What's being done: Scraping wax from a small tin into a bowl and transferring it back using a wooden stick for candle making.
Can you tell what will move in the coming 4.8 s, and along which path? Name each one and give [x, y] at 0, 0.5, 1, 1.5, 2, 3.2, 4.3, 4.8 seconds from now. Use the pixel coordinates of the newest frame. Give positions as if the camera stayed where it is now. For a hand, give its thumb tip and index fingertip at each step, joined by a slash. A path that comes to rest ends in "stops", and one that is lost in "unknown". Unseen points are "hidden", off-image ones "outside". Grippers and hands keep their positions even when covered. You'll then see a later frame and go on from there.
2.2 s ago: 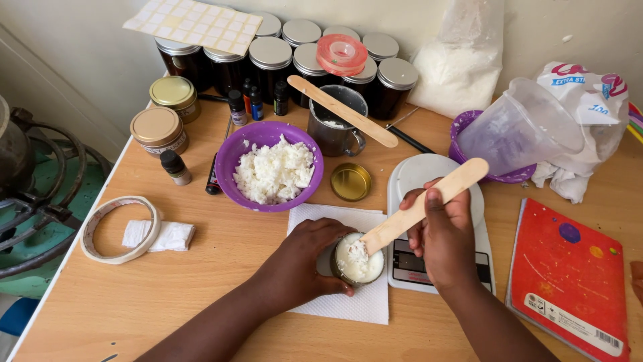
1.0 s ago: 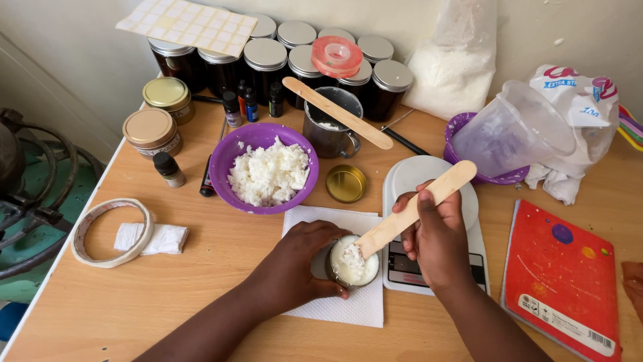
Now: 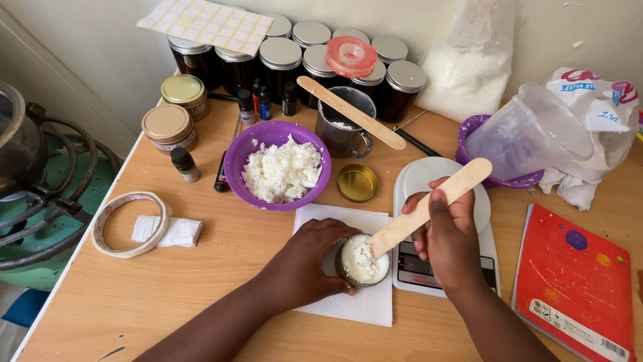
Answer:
wooden stick with waxy tip: [428, 208] [474, 220] [452, 209] [444, 209] [415, 219] [443, 208] [459, 220] [446, 209]
right hand: [438, 192]/[432, 191] [469, 214]/[473, 203] [456, 198]/[455, 195] [449, 199]/[446, 193] [426, 199]/[422, 200] [448, 198]/[445, 194] [452, 215]/[456, 208] [449, 200]/[447, 197]

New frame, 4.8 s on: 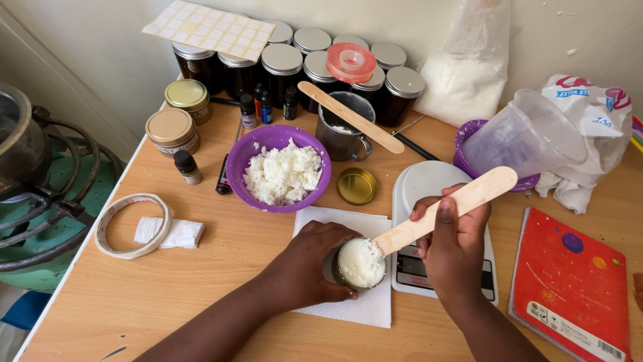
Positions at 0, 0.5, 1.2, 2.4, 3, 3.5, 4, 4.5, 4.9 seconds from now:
wooden stick with waxy tip: [444, 211] [446, 216] [450, 213] [458, 217] [436, 211] [449, 216] [452, 210] [417, 213] [458, 225]
left hand: [353, 300]/[361, 239] [353, 301]/[361, 234] [354, 301]/[361, 237] [353, 298]/[361, 236] [354, 299]/[362, 236] [357, 307]/[356, 224] [353, 298]/[360, 237] [354, 300]/[360, 236] [355, 303]/[356, 231]
right hand: [447, 202]/[445, 199] [452, 208]/[444, 200] [450, 205]/[449, 200] [453, 212]/[456, 206] [440, 201]/[437, 199] [448, 212]/[444, 202] [450, 204]/[450, 199] [425, 198]/[419, 198] [448, 227]/[451, 214]

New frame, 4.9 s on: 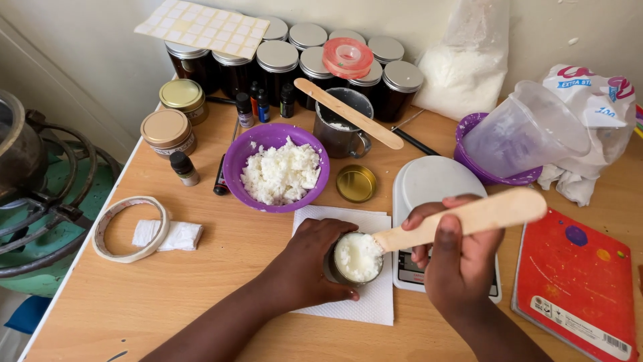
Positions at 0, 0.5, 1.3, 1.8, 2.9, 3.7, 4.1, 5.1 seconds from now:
small open gold tin of wax: [355, 258] [357, 257] [356, 259] [293, 153] [262, 116] [268, 118] [257, 114] [251, 130]
wooden stick with waxy tip: [457, 221] [454, 208] [417, 208] [430, 133] [330, 152] [309, 172] [275, 197] [311, 173]
left hand: [355, 302]/[355, 230] [354, 297]/[357, 235] [355, 298]/[357, 237] [294, 177]/[309, 119] [248, 137]/[267, 92] [246, 130]/[274, 92] [244, 136]/[263, 83] [238, 152]/[268, 107]
right hand: [447, 224]/[450, 210] [447, 203]/[446, 200] [427, 192]/[416, 191] [436, 134]/[410, 121] [330, 152]/[328, 154] [303, 179]/[308, 177] [268, 203]/[271, 207] [294, 185]/[299, 178]

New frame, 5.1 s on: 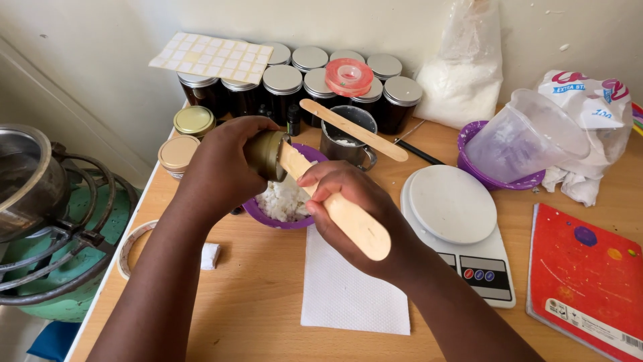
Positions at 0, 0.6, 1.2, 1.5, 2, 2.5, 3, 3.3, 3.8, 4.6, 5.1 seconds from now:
small open gold tin of wax: [266, 155] [277, 150] [269, 146] [273, 147] [282, 144] [274, 135] [261, 197] [239, 191] [233, 187] [238, 191] [242, 192]
wooden stick with waxy tip: [332, 198] [336, 187] [309, 209] [309, 210] [367, 172] [344, 173] [344, 189] [344, 189] [338, 176] [346, 173] [346, 173]
left hand: [255, 176]/[281, 132] [251, 170]/[288, 129] [272, 181]/[270, 131] [275, 182]/[274, 133] [251, 157]/[289, 120] [281, 167]/[265, 111] [278, 227]/[241, 174] [259, 218]/[217, 170] [254, 213]/[212, 167] [257, 216]/[220, 169] [259, 218]/[223, 171]
right hand: [313, 208]/[318, 201] [316, 192]/[322, 186] [297, 223]/[294, 223] [297, 222]/[289, 218] [346, 168]/[358, 165] [353, 183]/[350, 159] [407, 240]/[405, 240] [395, 285]/[391, 287] [325, 209]/[320, 201] [351, 203]/[356, 186] [362, 193]/[359, 191]

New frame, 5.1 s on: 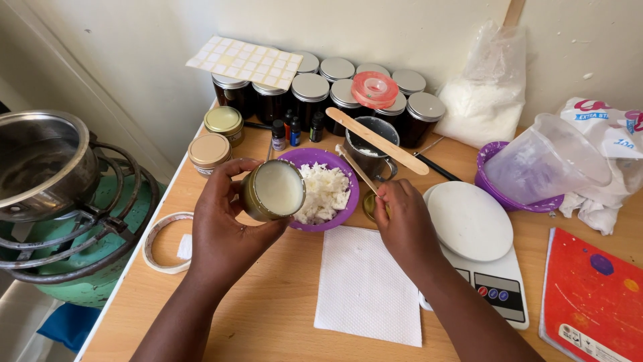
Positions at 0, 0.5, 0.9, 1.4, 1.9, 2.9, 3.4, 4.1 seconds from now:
small open gold tin of wax: [273, 190] [280, 194] [282, 196] [270, 188] [267, 188] [255, 181] [268, 188] [262, 183]
wooden stick with waxy tip: [368, 181] [363, 198] [363, 194] [352, 207] [360, 197] [371, 199] [341, 221] [388, 196]
left hand: [287, 216]/[258, 169] [292, 222]/[263, 174] [297, 225]/[266, 176] [287, 211]/[257, 163] [273, 199]/[266, 160] [268, 203]/[237, 159] [265, 206]/[269, 163] [278, 194]/[239, 159]
right hand: [382, 202]/[380, 199] [379, 216]/[379, 213] [379, 217]/[376, 205] [374, 226]/[361, 213] [385, 213]/[371, 203] [394, 215]/[395, 230] [366, 234]/[368, 242] [413, 212]/[397, 205]

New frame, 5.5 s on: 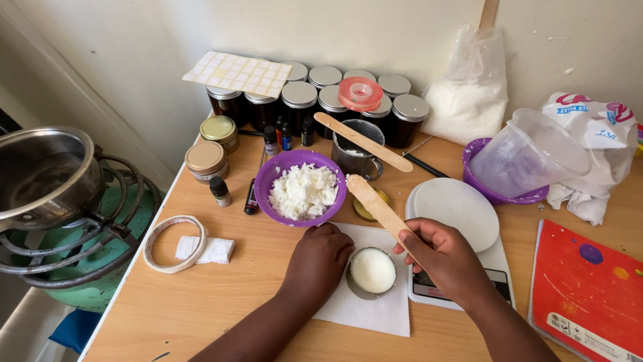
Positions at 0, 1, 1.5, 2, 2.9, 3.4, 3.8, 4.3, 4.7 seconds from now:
wooden stick with waxy tip: [386, 216] [388, 216] [404, 214] [433, 183] [441, 192] [464, 233] [451, 234] [435, 231] [458, 235]
left hand: [349, 246]/[351, 251] [302, 197]/[283, 183] [291, 204]/[279, 164] [378, 312]/[360, 235] [364, 309]/[372, 246] stops
right hand: [402, 233]/[393, 240] [406, 232]/[397, 236] [415, 239]/[412, 219] [464, 224]/[464, 204] [483, 198]/[485, 195] [498, 219]/[491, 208] [459, 223]/[475, 200] [451, 210]/[459, 196] [472, 216]/[486, 191]

